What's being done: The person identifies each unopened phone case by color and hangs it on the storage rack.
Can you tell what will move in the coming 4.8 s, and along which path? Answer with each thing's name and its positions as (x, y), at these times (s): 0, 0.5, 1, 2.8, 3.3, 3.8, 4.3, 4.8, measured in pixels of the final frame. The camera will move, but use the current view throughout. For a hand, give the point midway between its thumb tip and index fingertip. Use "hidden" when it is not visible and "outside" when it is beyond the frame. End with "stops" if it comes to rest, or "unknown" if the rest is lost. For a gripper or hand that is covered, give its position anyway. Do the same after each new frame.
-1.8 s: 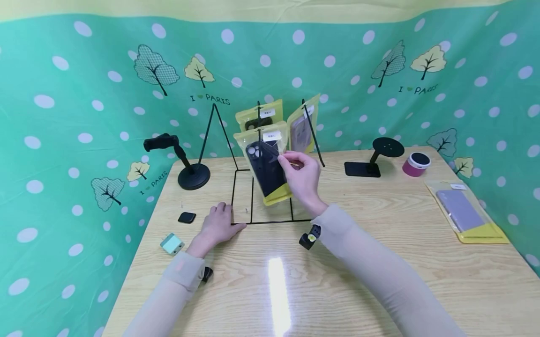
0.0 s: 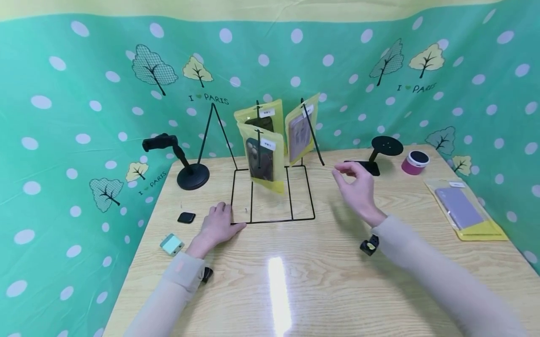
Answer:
purple phone case in yellow pouch: (462, 210) (462, 210) (462, 210) hidden hidden (456, 208) (446, 204) (433, 196)
right hand: (332, 169) (374, 178) (406, 180) unknown

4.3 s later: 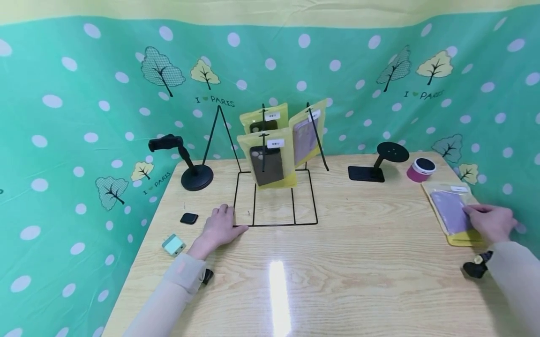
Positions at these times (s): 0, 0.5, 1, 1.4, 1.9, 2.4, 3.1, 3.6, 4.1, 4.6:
purple phone case in yellow pouch: (452, 213) (440, 203) (411, 193) (389, 193) (373, 194) (361, 200) (347, 215) (343, 210) (334, 202) hidden
right hand: (472, 211) (457, 198) (430, 186) (408, 185) (391, 188) (381, 196) (367, 211) (365, 207) (352, 199) unknown

